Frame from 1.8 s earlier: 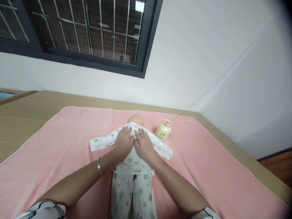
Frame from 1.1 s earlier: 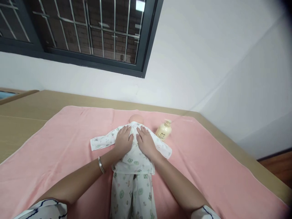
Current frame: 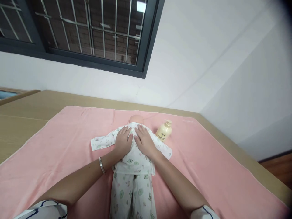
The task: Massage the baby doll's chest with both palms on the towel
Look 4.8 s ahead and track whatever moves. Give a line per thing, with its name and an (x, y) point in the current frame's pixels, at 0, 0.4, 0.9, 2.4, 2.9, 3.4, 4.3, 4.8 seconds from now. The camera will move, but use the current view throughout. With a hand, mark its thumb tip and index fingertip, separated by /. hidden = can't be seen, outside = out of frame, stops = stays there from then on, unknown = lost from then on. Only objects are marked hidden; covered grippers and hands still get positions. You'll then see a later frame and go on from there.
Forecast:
left hand: (131, 134)/(132, 128) (142, 142)/(145, 138) (151, 114)/(158, 117) (143, 144)/(146, 125) unknown
right hand: (136, 135)/(136, 126) (155, 125)/(153, 116) (168, 123)/(168, 113) (138, 180)/(147, 144) (165, 174)/(168, 142) (133, 154)/(126, 138) (133, 140)/(129, 132) (136, 135)/(136, 127)

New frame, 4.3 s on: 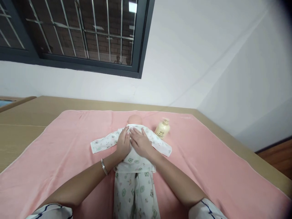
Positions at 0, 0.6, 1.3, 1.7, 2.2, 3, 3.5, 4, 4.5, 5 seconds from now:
left hand: (128, 132)/(129, 126) (131, 134)/(131, 127) (135, 136)/(134, 129) (134, 136)/(132, 128) (132, 133)/(131, 127) stops
right hand: (132, 139)/(127, 132) (135, 135)/(134, 127) (139, 132)/(140, 126) (137, 134)/(138, 128) (136, 135)/(136, 130) (134, 140)/(133, 131) (136, 137)/(135, 129) (138, 135)/(138, 127) (139, 133)/(138, 126) unknown

